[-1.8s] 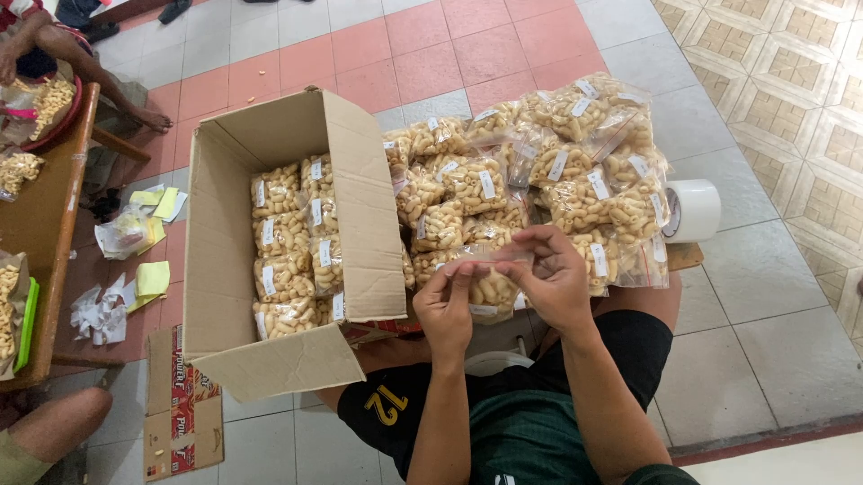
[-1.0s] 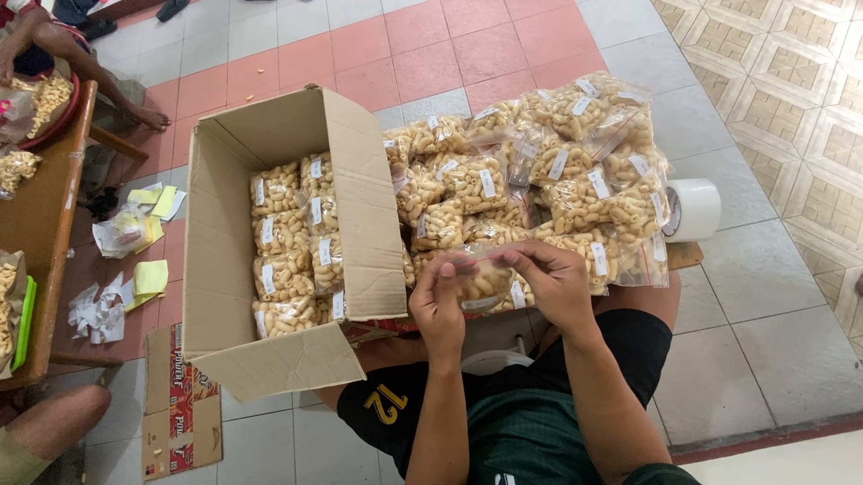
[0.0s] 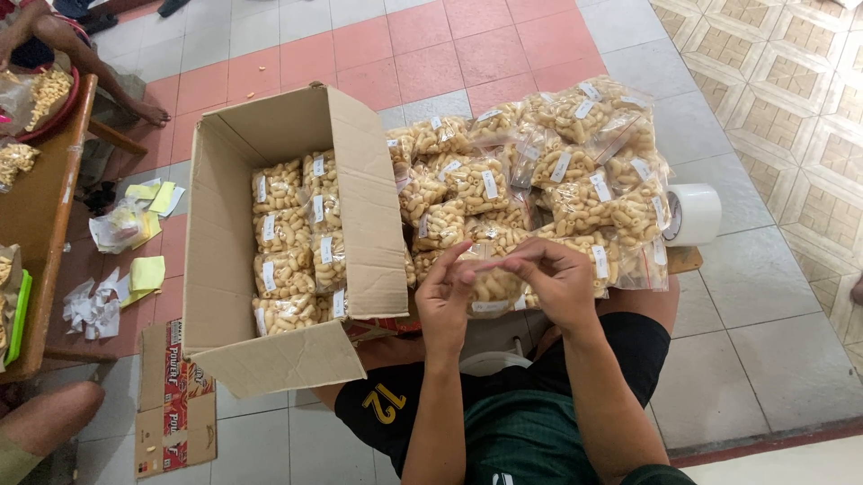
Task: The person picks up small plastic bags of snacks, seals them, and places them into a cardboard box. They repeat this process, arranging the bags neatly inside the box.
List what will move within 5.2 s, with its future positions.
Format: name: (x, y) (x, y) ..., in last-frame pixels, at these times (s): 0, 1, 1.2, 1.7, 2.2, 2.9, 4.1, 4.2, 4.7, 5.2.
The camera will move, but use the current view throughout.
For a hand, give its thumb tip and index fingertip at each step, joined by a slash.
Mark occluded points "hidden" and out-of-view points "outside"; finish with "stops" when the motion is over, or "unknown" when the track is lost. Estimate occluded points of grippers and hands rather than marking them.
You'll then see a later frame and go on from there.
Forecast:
clear labeled snack bag: (491, 286) (476, 289) (461, 297) (484, 281) (498, 252) (480, 246) (250, 227) (262, 261) (344, 311) (348, 305)
left hand: (470, 274)/(468, 249) (449, 269)/(433, 253) (420, 267)/(414, 261) (426, 267)/(409, 244) (497, 288)/(462, 233) (469, 279)/(432, 245) (236, 281)/(238, 265) (229, 283)/(229, 268) stops
right hand: (505, 258)/(509, 263) (459, 307)/(458, 262) (438, 345)/(444, 254) (489, 311)/(506, 240) (503, 276)/(527, 224) (504, 266)/(515, 222) (269, 243)/(244, 195) (277, 259)/(254, 232) (327, 302)/(312, 287) (345, 286)/(347, 280)

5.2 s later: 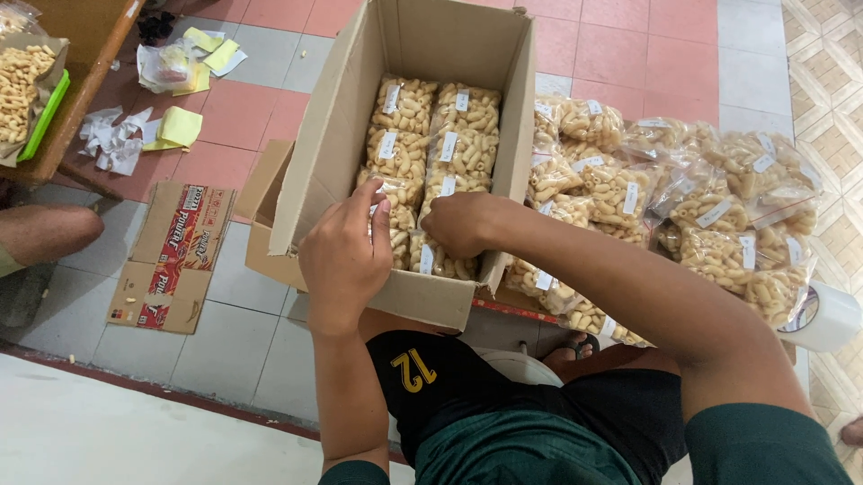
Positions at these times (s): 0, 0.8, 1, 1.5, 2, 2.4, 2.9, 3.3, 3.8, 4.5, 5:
left hand: (381, 202)/(380, 181) (389, 201)/(383, 183) (391, 203)/(383, 186) (394, 200)/(383, 188) (395, 201)/(381, 188) (396, 206)/(385, 193) (397, 206)/(387, 196) (397, 210)/(386, 197) (397, 209)/(384, 194) (398, 208)/(385, 194) (402, 212)/(393, 194)
right hand: (452, 243)/(450, 237) (445, 265)/(441, 249) (446, 268)/(444, 251) (452, 259)/(448, 243) (457, 255)/(452, 241) (458, 253)/(451, 240) (458, 253)/(451, 244) (458, 250)/(450, 241) (456, 251)/(449, 242) (445, 256)/(448, 243) (445, 170)/(465, 164)

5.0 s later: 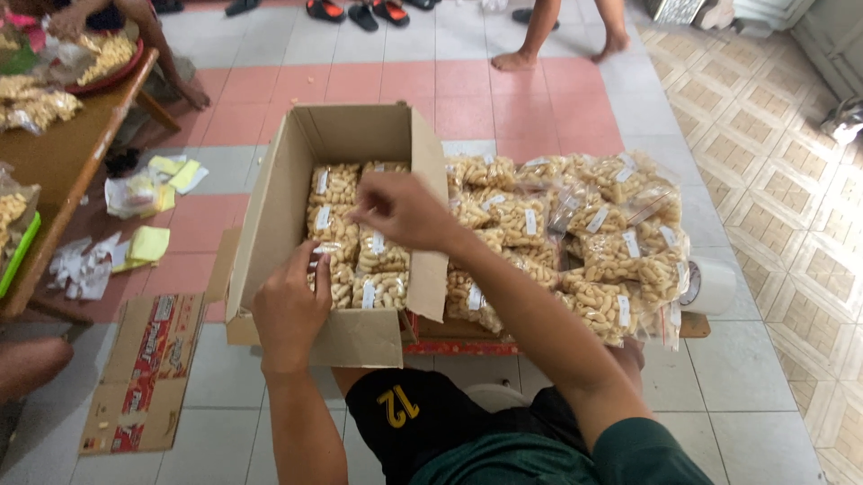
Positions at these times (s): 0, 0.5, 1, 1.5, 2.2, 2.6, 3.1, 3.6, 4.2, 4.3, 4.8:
clear labeled snack bag: (472, 296) (472, 296) (472, 296) (482, 300) (466, 253) (464, 256) (457, 268) (454, 281) (473, 264) (471, 266) (468, 268)
left hand: (324, 256)/(317, 245) (424, 252)/(427, 238) (456, 266)/(447, 247) (459, 269)/(447, 248) (442, 277)/(444, 230) (448, 252)/(455, 237) (434, 251)/(442, 240) (434, 245)/(433, 217) (437, 240)/(436, 224) (434, 239)/(436, 229) (432, 241)/(426, 243)
right hand: (353, 219)/(366, 211) (540, 196)/(560, 195) (520, 291)/(527, 273) (512, 285)/(511, 268) (510, 226)/(519, 212) (511, 231)/(516, 216) (479, 266)/(497, 237) (437, 298)/(446, 247) (500, 272)/(497, 235) (498, 275)/(494, 238) (487, 274)/(479, 250)

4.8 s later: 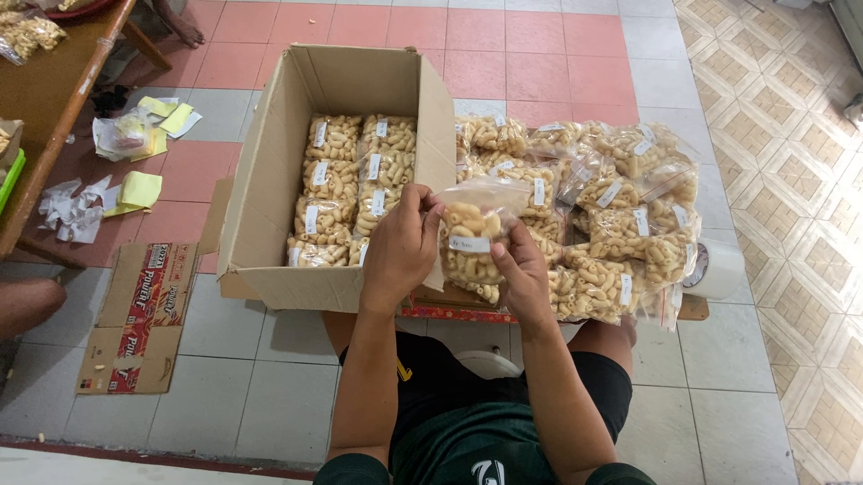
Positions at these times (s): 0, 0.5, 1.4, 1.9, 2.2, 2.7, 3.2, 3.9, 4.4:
clear labeled snack bag: (477, 236) (477, 238) (462, 250) (463, 254) (469, 250) (475, 240) (471, 244) (451, 262) (446, 249)
left hand: (439, 204)/(432, 206) (460, 217)/(450, 218) (451, 217)/(453, 201) (454, 223)/(444, 233) (462, 223)/(455, 224) (451, 220)/(448, 228) (450, 221)/(450, 231) (434, 212)/(429, 189) (418, 201)/(417, 190)
right hand: (494, 243)/(487, 217) (496, 224)/(488, 220) (479, 210)/(479, 201) (474, 234)/(486, 207) (478, 226)/(502, 207) (541, 211)/(569, 191) (451, 259)/(462, 226) (451, 287)/(468, 213) (441, 286)/(467, 201)

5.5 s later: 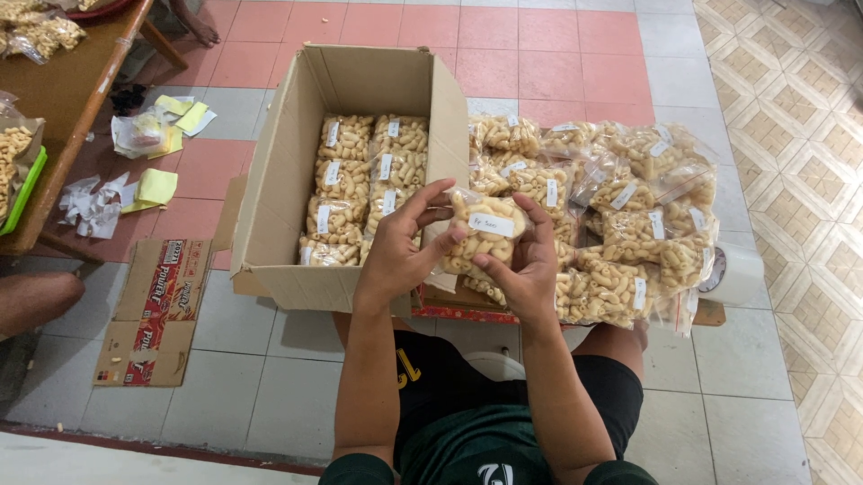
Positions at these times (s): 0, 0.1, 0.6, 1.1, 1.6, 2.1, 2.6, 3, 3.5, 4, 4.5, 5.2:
clear labeled snack bag: (485, 234) (488, 232) (486, 224) (484, 222) (476, 228) (479, 229) (495, 202) (441, 152) (309, 192) (306, 183) (304, 175) (279, 169)
left hand: (464, 238)/(453, 180) (471, 247)/(456, 182) (473, 254)/(455, 179) (468, 245)/(452, 179) (466, 237)/(458, 198) (463, 233)/(463, 203) (434, 209)/(427, 190) (328, 195)/(332, 178) (260, 191)/(256, 160) (249, 204)/(254, 161) (256, 191)/(252, 155) (309, 187)/(270, 162)
right hand: (476, 257)/(519, 196) (482, 254)/(525, 195) (480, 250)/(534, 195) (500, 226)/(511, 194) (483, 239)/(504, 200) (491, 237)/(508, 203) (502, 212)/(509, 198) (445, 163)/(457, 118) (320, 207)/(306, 185) (305, 231)/(305, 224) (302, 170)/(307, 156) (268, 162)/(254, 123)

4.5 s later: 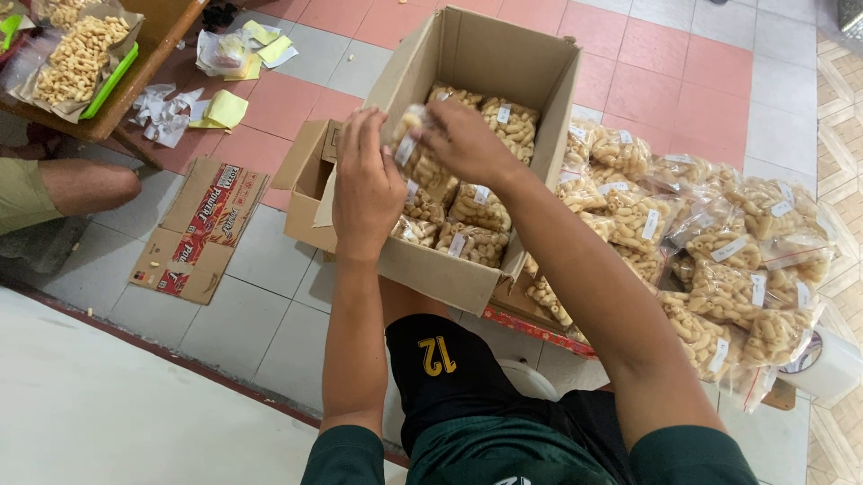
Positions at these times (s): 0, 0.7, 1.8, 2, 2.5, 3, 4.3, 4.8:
clear labeled snack bag: (417, 144) (415, 136) (416, 141) (415, 140) (417, 138) (418, 137) (404, 119) (419, 110)
left hand: (378, 151)/(386, 113) (436, 162)/(402, 125) (431, 164)/(409, 116) (431, 161)/(408, 103) (428, 162)/(412, 104) (430, 163)/(415, 107) (417, 133)/(355, 108) (388, 134)/(348, 111)
right hand: (418, 140)/(425, 126) (415, 127)/(407, 82) (426, 104)/(418, 98) (427, 103)/(421, 98) (427, 101)/(424, 101) (438, 94)/(425, 93) (404, 151)/(413, 94) (420, 124)/(432, 93)

